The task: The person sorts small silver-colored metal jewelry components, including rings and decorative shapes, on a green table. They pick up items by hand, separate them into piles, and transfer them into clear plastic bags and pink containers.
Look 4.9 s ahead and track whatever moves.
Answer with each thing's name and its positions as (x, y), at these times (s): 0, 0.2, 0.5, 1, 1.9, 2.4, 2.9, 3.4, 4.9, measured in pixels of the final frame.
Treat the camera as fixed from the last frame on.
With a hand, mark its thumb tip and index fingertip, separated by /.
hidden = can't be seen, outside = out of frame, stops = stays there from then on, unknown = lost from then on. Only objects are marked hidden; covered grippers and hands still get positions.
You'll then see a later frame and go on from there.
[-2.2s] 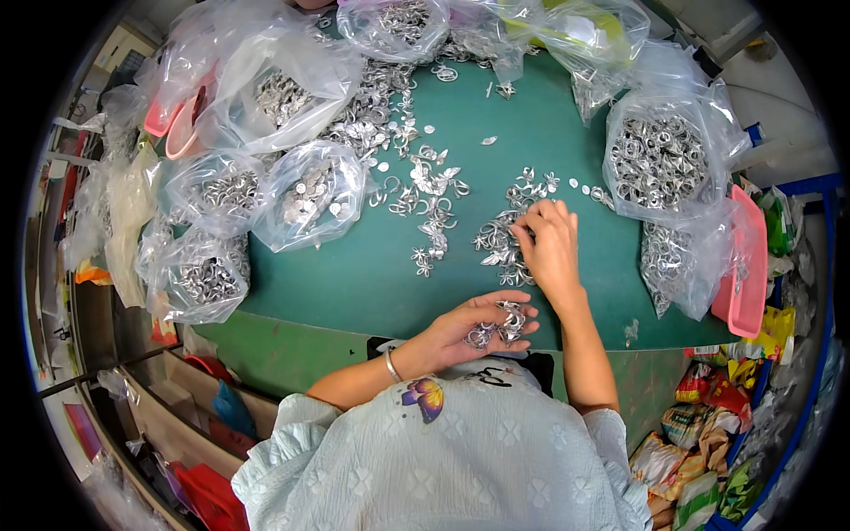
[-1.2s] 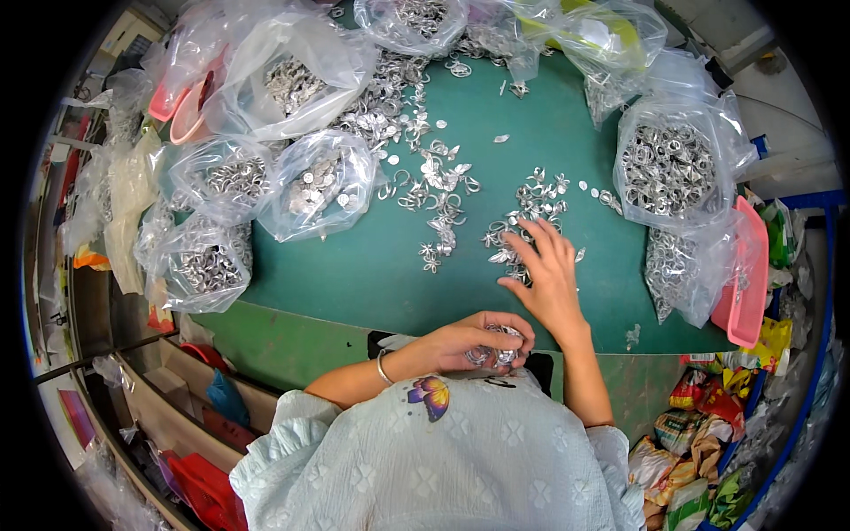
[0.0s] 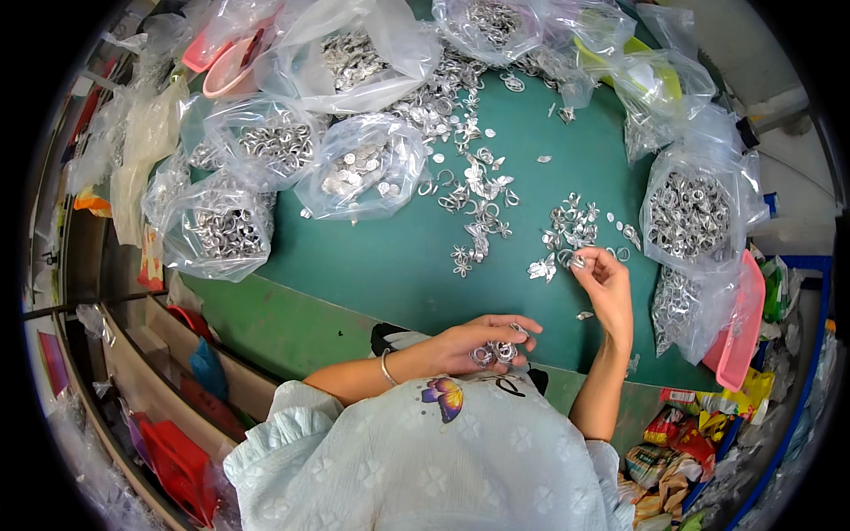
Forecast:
handful of silver rings: (495, 352) (496, 348) (490, 342) (484, 339) (480, 322) (487, 320) (486, 326) (489, 330) (493, 337)
left hand: (522, 334)/(537, 330) (521, 332)/(537, 327) (511, 322)/(533, 322) (506, 333)/(525, 320) (497, 316)/(517, 300) (503, 318)/(522, 300) (502, 319)/(518, 302) (504, 319)/(519, 307) (508, 322)/(523, 310)
right hand: (574, 263)/(578, 256) (588, 258)/(593, 245) (479, 222)/(482, 177) (474, 193)/(478, 174) (491, 145)/(497, 142) (556, 205)/(556, 212) (557, 251)/(558, 237) (619, 259)/(625, 256) (642, 284)/(637, 280)

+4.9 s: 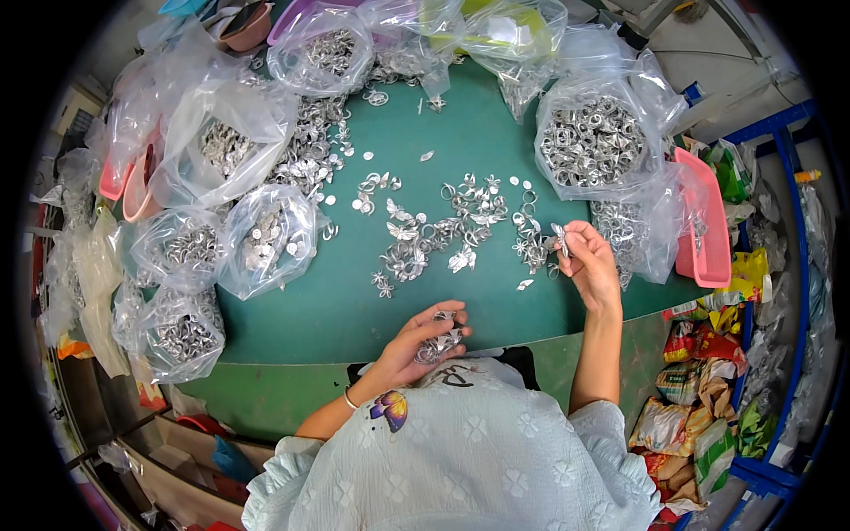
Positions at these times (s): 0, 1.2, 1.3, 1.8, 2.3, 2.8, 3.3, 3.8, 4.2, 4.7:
handful of silver rings: (440, 342) (422, 333) (425, 336) (436, 339) (448, 342) (452, 350) (454, 358) (446, 352) (441, 349) (435, 334)
single silver ring: hidden hidden hidden hidden hidden hidden hidden (506, 227) (491, 243) (669, 246)
left hand: (447, 324)/(460, 306) (431, 319)/(443, 301) (431, 319)/(443, 301) (440, 313)/(457, 302) (453, 310)/(473, 304) (457, 334)/(480, 316) (465, 358)/(487, 331) (441, 317)/(482, 311) (439, 318)/(472, 307) (435, 315)/(450, 291)
right hand: (569, 232)/(564, 231) (380, 190)/(370, 195) (401, 196)/(392, 202) (568, 195)/(578, 203) (536, 251)/(536, 242) (556, 238)/(559, 238) (449, 252)/(461, 204) (510, 227)/(498, 205) (494, 251)/(479, 223) (660, 241)/(666, 231)

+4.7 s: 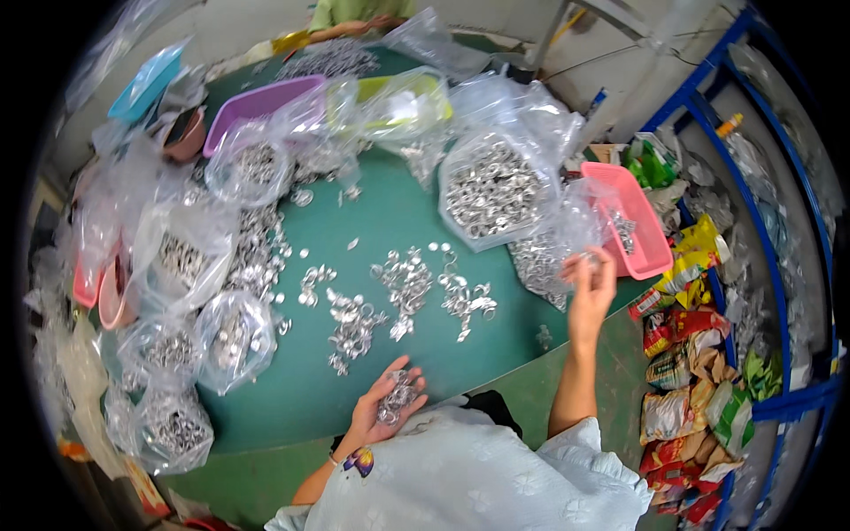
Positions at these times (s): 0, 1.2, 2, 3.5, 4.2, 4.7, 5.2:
handful of silver rings: (397, 397) (369, 369) hidden hidden hidden hidden hidden
large translucent plastic bag of silver parts: (182, 255) (182, 255) (182, 255) (159, 225) (167, 221) (166, 230) (165, 242)
heap of mixed silver jewelry parts: hidden hidden (260, 263) (222, 275) (235, 276) (289, 285) (357, 298)
left hand: (392, 380)/(403, 357) (351, 343)/(358, 334) (446, 255)/(451, 237) (143, 219)/(144, 208) (138, 224)/(139, 216) (149, 235)/(147, 227) (334, 320)/(313, 284)
right hand: (580, 259)/(584, 248) (438, 315)/(432, 313) (470, 319)/(464, 317) (234, 293)/(231, 274) (243, 300)/(232, 280) (305, 289)/(292, 262) (392, 298)/(375, 285)

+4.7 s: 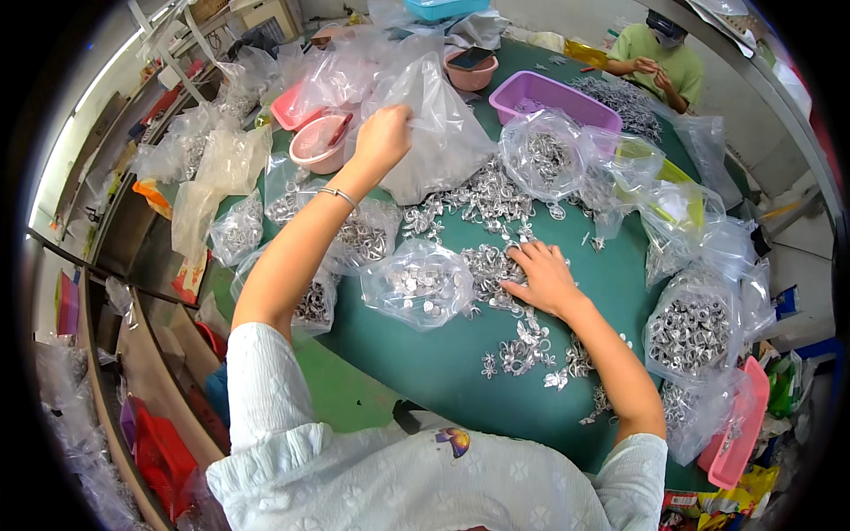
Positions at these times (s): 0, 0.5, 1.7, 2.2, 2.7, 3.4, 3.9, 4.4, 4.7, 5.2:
large translucent plastic bag of silver parts: (425, 137) (417, 158) stops
heap of mixed silver jewelry parts: (502, 272) (551, 332) (558, 323) (566, 338) hidden hidden hidden hidden hidden hidden
bunch of silver rings: hidden hidden hidden hidden hidden hidden (460, 356) (471, 423) (463, 435) (456, 427)
left hand: (404, 127)/(406, 119) (515, 329)/(527, 291) (502, 361)/(510, 345) (503, 355)/(516, 332) (497, 373)/(516, 362) (480, 365)/(495, 351) (465, 375)/(473, 361) (483, 408)/(500, 413) (478, 426)/(496, 418) (453, 404)/(467, 394)
right hand: (506, 283)/(512, 253) (564, 348)/(563, 329) (603, 306)/(608, 299) (551, 394)/(575, 361) (587, 319)/(602, 311) (576, 370)/(585, 353) (552, 371)/(565, 353) (525, 389)/(530, 367) (505, 362)/(514, 358) (508, 365)/(505, 348)

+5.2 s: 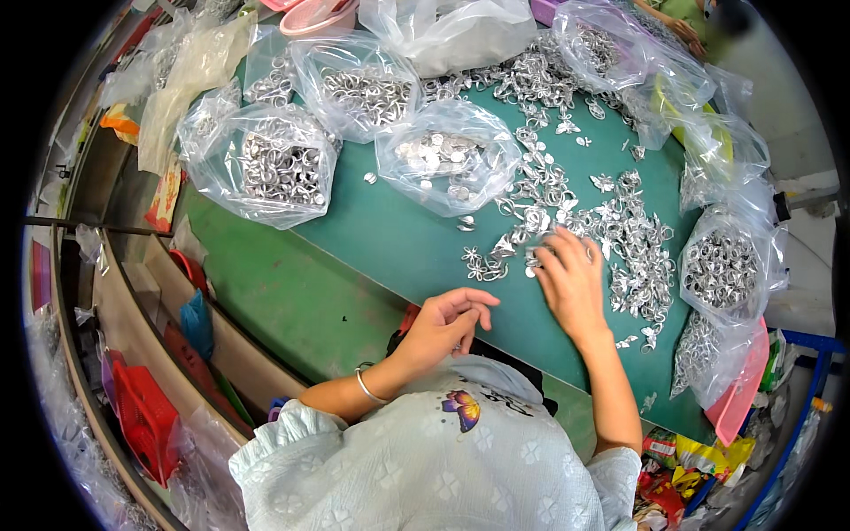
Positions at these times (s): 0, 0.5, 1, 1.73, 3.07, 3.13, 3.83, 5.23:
bunch of silver rings: (483, 347) (475, 337) (466, 327) (442, 349) (495, 307) (496, 308) (501, 289) (515, 290)
left hand: (480, 317)/(496, 304) (476, 294)/(476, 260) (470, 284)/(502, 303) (466, 313)/(472, 331) (511, 278)/(531, 263) (512, 280)/(533, 265) (517, 259)/(537, 248) (510, 253)/(526, 265)
right hand: (539, 272)/(539, 251) (512, 246)/(511, 232) (500, 323)/(499, 302) (485, 256)/(478, 231) (582, 240)/(584, 239) (582, 241)/(584, 239) (560, 237)/(563, 230) (606, 190)/(623, 176)

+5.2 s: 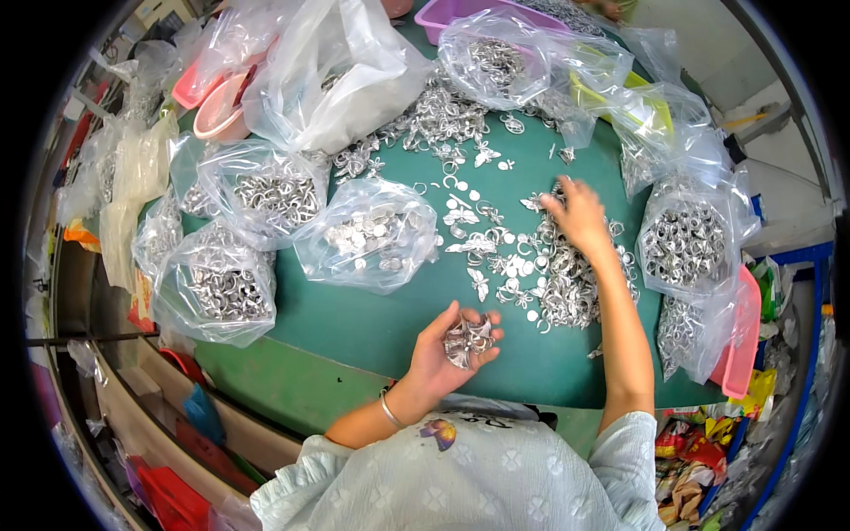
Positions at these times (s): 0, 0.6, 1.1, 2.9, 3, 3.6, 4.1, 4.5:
bunch of silver rings: (467, 341) (465, 361) (467, 364) (470, 365) (468, 365) (491, 353) (498, 348) (496, 356)
left hand: (454, 307)/(471, 315) (463, 331)/(479, 329) (467, 335)/(486, 332) (458, 343)/(481, 336) (453, 344)/(478, 339) (477, 318)/(510, 312) (489, 319)/(516, 305) (487, 326)/(518, 313)
right hand: (540, 206)/(555, 185) (537, 256)/(548, 232) (513, 266)/(522, 243) (523, 321)/(527, 299) (530, 317)/(532, 298) (535, 326)/(541, 315) (532, 341)/(537, 327) (560, 285)/(566, 280)

